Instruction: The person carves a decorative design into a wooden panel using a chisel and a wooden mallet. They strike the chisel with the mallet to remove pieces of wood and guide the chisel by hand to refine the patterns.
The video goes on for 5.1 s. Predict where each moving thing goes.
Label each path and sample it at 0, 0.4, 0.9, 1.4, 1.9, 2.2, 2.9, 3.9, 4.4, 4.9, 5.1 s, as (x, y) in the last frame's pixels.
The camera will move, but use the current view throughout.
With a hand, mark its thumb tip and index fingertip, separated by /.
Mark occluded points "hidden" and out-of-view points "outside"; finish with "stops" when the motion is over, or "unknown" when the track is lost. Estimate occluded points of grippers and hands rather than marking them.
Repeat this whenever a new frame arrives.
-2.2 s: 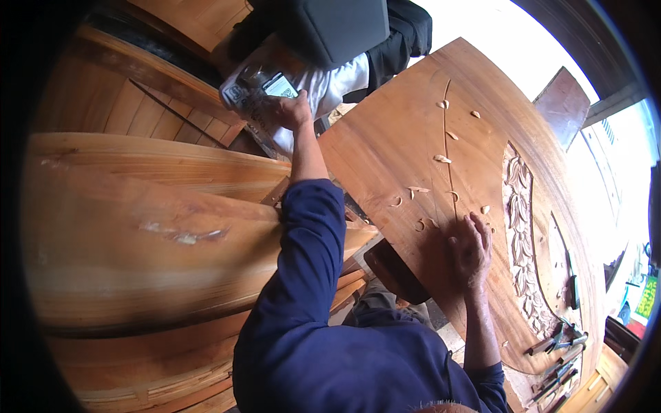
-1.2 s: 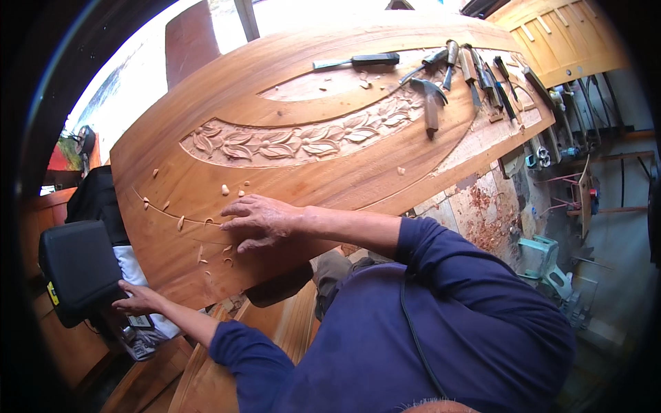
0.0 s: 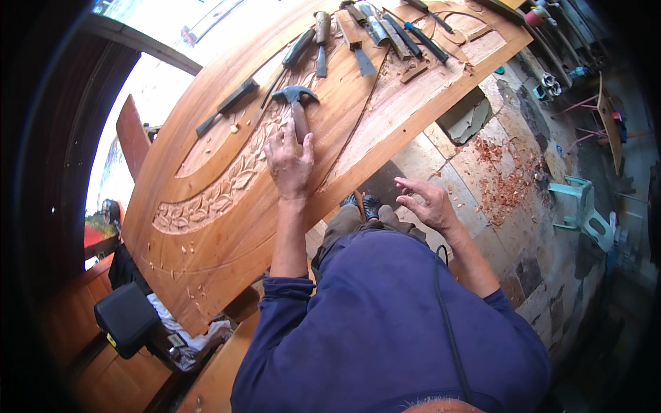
narrow chisel with frayed dark handle: (429, 11) (429, 11) (429, 11) (429, 11) (429, 11) (429, 11) (429, 11) (419, 8) (362, 66) (321, 84) (332, 82)
bunch of black and blue chisels: (417, 38) (417, 38) (417, 38) (420, 38) (402, 30) (410, 25) (226, 161) (239, 172) stops
bunch of grey steel chisels: (384, 31) (384, 31) (384, 31) (384, 31) (372, 23) (378, 28) (198, 217) (205, 218) stops
left hand: (308, 137)/(291, 122) (316, 149)/(295, 127) (344, 107)/(337, 91) (391, 42)/(375, 33) (391, 51)/(359, 29) (399, 50)/(363, 41) (218, 226)/(195, 230) (315, 102)/(290, 79) (371, 58)/(358, 59) (330, 92)/(305, 80) (340, 92)/(315, 76)
right hand: (400, 200)/(398, 179) (396, 182)/(396, 160) (450, 72)/(458, 58) (436, 59)/(439, 45) (414, 52)/(411, 25) (419, 41)/(416, 26) (238, 175)/(213, 160) (422, 15)/(430, 15) (398, 98)/(391, 85) (462, 68)/(465, 65) (465, 74)/(467, 72)

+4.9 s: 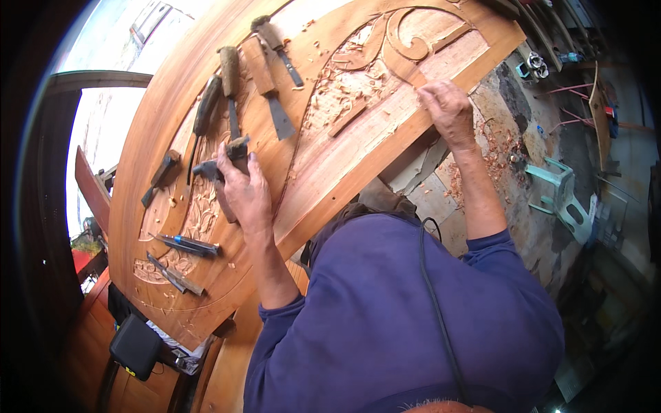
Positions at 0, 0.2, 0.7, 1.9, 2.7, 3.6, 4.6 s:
wooden block mallet: (502, 6) (502, 6) outside (514, 38) (525, 150) (520, 169) (511, 163)
chisel with round olive-brown handle: (230, 87) (230, 87) (230, 87) (230, 87) (230, 87) (231, 81) (417, 149)
narrow chisel with frayed dark handle: (238, 153) (248, 150) (199, 151) (180, 263) stops
claw hammer: (216, 182) (216, 182) (216, 182) (216, 182) (221, 177) (220, 199) (220, 199)
left hand: (250, 156)/(222, 146) (261, 155)/(230, 141) (212, 152)/(179, 157) (178, 230)/(159, 238) (242, 197)/(219, 188) (237, 84)/(223, 81) (437, 175)/(427, 145)
right hand: (418, 95)/(424, 89) (421, 103)/(425, 99) (474, 14)/outside (509, 53)/(496, 37) (513, 151)/(508, 150) (502, 173)/(504, 168) (478, 181)/(481, 174)

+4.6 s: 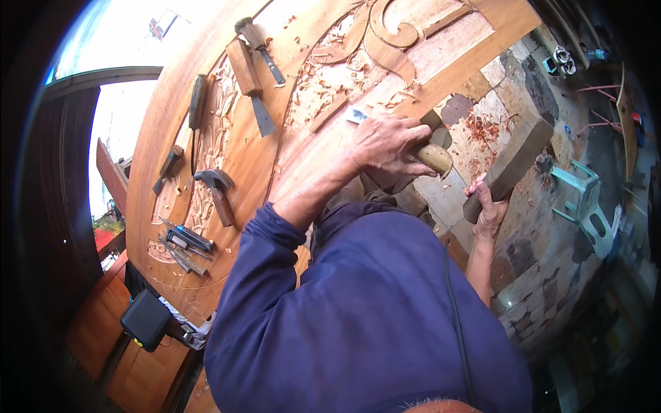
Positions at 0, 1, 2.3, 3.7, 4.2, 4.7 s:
wooden block mallet: (509, 165) (444, 190) (447, 185) (468, 219) (457, 228) (422, 193)
chisel with round olive-brown handle: (408, 145) (401, 137) (397, 143) (398, 161) (381, 159) (365, 144)
left hand: (428, 174)/(420, 140) (414, 176)/(420, 142) (421, 184)/(420, 148) (420, 205)/(416, 170) (398, 201)/(400, 167) (388, 185)/(389, 147)
right hand: (479, 182)/(485, 174) (401, 202)/(434, 193) (412, 208)/(439, 200) (438, 224)/(458, 215) (411, 225)/(431, 216) (378, 212)/(405, 201)

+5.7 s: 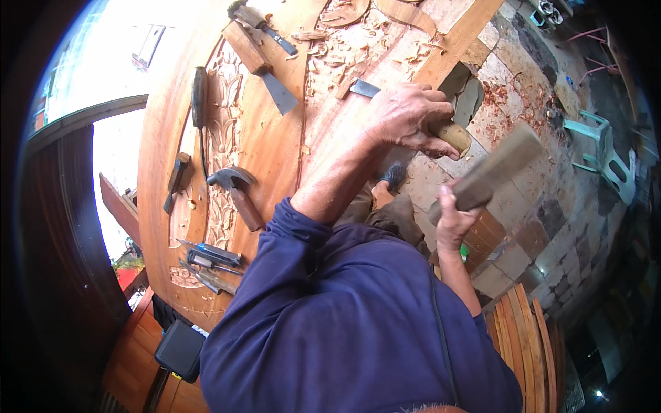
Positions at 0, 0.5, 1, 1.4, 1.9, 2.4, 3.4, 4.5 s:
wooden block mallet: (489, 172) (470, 160) (487, 167) (501, 192) (500, 183) (490, 157) (493, 178) (514, 112)
chisel with round olive-brown handle: (415, 117) (418, 112) (416, 100) (425, 120) (416, 113) (415, 106) (415, 115) (245, 28)
left hand: (450, 158)/(442, 119) (452, 155)/(444, 115) (447, 138)/(439, 99) (464, 161)/(452, 124) (452, 153)/(442, 115) (454, 141)/(439, 104) (452, 154)/(432, 118) (273, 20)/(235, 20)
right hand: (444, 188)/(459, 178) (427, 182)/(446, 173) (437, 180)/(453, 169) (461, 200)/(483, 191) (442, 186)/(460, 176) (442, 175)/(460, 165) (437, 185)/(453, 174) (482, 143)/(491, 135)

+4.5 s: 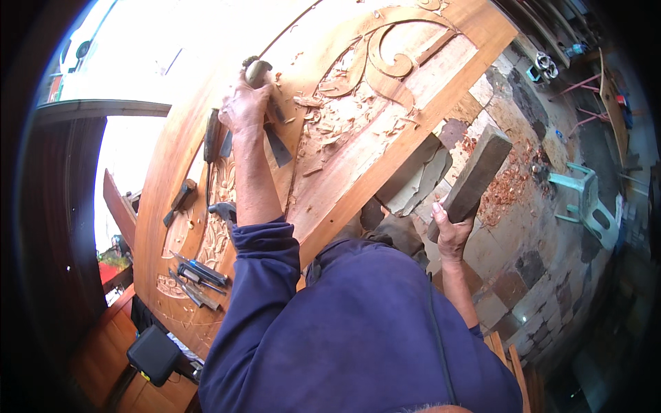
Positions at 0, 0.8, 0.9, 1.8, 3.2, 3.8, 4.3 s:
wooden block mallet: (474, 178) (480, 132) (480, 130) (469, 147) (455, 203) (442, 191) (457, 196)
chisel with round olive-brown handle: (254, 83) (220, 133) (195, 141) (213, 266) (403, 161) (381, 162) (405, 159)
wide chisel with orange wooden handle: (275, 139) (205, 180) (202, 192) (226, 179) stops
narrow chisel with frayed brown handle: (276, 105) (215, 120) (209, 137) (220, 150) stops
left hand: (278, 80)/(246, 72) (239, 131)/(216, 124) (230, 141)/(209, 134) (239, 253)/(215, 253) (424, 191)/(427, 166) (409, 182)/(408, 163) (430, 189)/(433, 164)
right hand: (441, 206)/(451, 198) (464, 165)/(470, 152) (463, 164)/(470, 150) (449, 185)/(457, 167) (414, 222)/(429, 212) (407, 219)/(423, 209) (424, 220)/(436, 214)

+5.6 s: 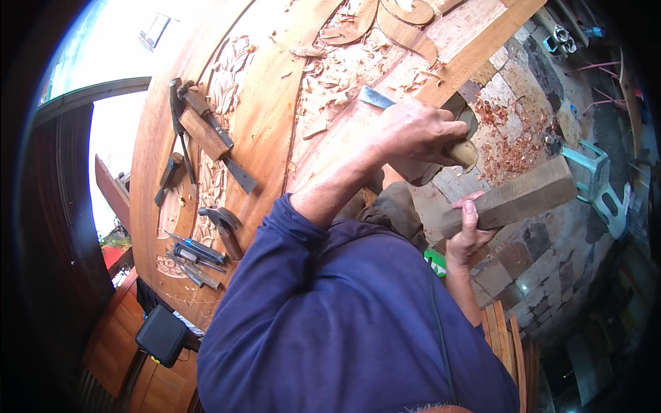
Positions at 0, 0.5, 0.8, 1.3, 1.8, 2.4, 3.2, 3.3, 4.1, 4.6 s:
wooden block mallet: (511, 199) (514, 200) (500, 185) (474, 155) (497, 192) (487, 189) (503, 200) (511, 206) (468, 167) (497, 198)
chisel with round olive-brown handle: (423, 128) (423, 130) (421, 123) (415, 113) (423, 134) (418, 130) (417, 132) (416, 132) (407, 125) (416, 135)
left hand: (447, 161)/(453, 135) (447, 167)/(452, 140) (444, 160)/(453, 133) (438, 143)/(441, 118) (450, 164)/(448, 143) (436, 159)/(444, 137) (444, 167)/(446, 145) (444, 165)/(446, 142) (437, 157)/(441, 134) (441, 166)/(443, 142)
right hand: (461, 202)/(475, 190) (461, 204)/(477, 188) (446, 196)/(464, 184) (428, 183)/(446, 175) (458, 206)/(477, 192) (435, 198)/(453, 189) (465, 209)/(482, 198) (470, 211)/(480, 201) (430, 193)/(449, 178) (449, 204)/(460, 190)

